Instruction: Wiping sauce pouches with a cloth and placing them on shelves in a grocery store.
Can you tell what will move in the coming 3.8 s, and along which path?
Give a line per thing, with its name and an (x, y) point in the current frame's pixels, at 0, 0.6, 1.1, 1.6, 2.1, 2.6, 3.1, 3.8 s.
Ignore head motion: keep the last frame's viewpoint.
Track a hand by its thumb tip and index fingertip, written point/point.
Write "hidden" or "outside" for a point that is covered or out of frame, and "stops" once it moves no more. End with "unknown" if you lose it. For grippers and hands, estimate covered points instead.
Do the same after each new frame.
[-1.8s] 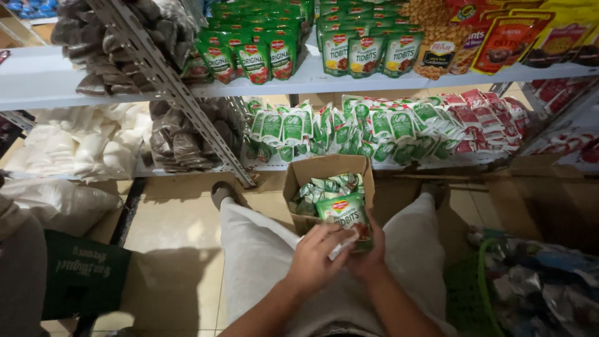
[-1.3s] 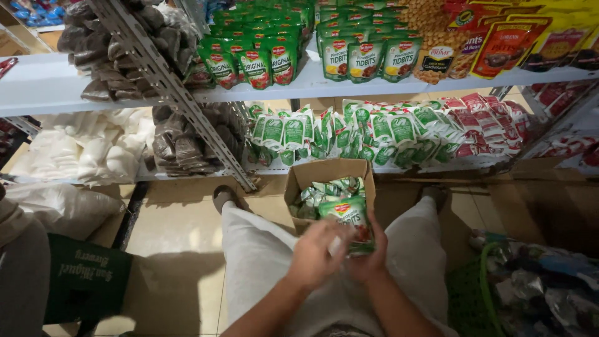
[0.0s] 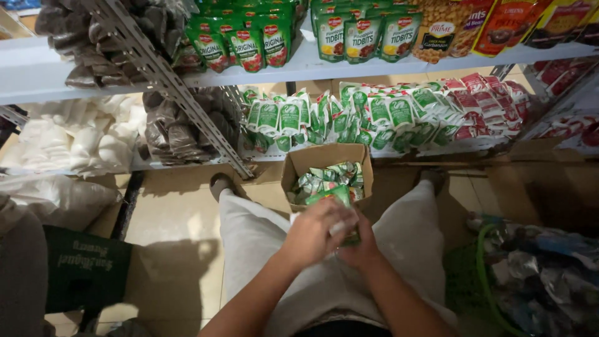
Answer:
white wiping cloth: (337, 226) (332, 225) (325, 201) (331, 235) (343, 241) (329, 201) (332, 219) (303, 207)
green pineapple tidbits pouch: (337, 213) (339, 220) (341, 220) (345, 216) (341, 215) (337, 221) (336, 231) (342, 215)
left hand: (344, 228)/(351, 214) (341, 226)/(343, 212) (329, 206)/(331, 189) (339, 236)/(346, 221) (349, 243)/(355, 227) (336, 204)/(333, 192) (335, 225)/(340, 211) (313, 205)/(310, 196)
right hand: (335, 220)/(329, 206) (346, 218)/(334, 214) (354, 209)/(338, 202) (363, 210)/(340, 204) (361, 209)/(338, 208) (331, 220)/(326, 203) (323, 235)/(322, 221) (364, 210)/(347, 210)

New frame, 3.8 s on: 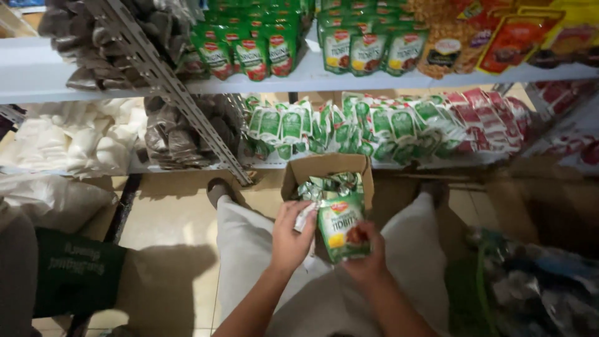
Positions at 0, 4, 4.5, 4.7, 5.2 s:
white wiping cloth: (304, 217) hidden hidden hidden (312, 269)
green pineapple tidbits pouch: (343, 226) outside outside outside hidden
right hand: (365, 222)/(348, 220) outside outside outside (335, 148)/(338, 146)

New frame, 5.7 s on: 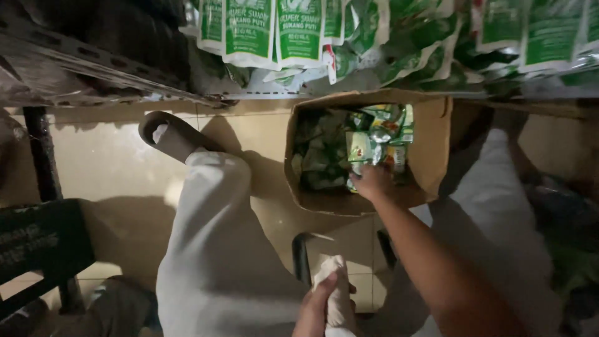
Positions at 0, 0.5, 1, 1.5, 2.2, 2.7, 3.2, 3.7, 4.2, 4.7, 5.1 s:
white wiping cloth: (335, 290) (335, 279) (321, 270) outside outside outside outside outside outside outside outside
green pineapple tidbits pouch: (374, 164) (363, 162) (349, 168) outside outside outside outside outside outside outside outside
left hand: (331, 271)/(347, 284) (333, 274)/(340, 271) (314, 251)/(333, 262) outside outside outside outside outside outside outside outside
right hand: (352, 175)/(361, 171) (362, 164)/(356, 153) (382, 169)/(375, 156) (428, 331)/(394, 305) outside outside outside outside outside outside outside

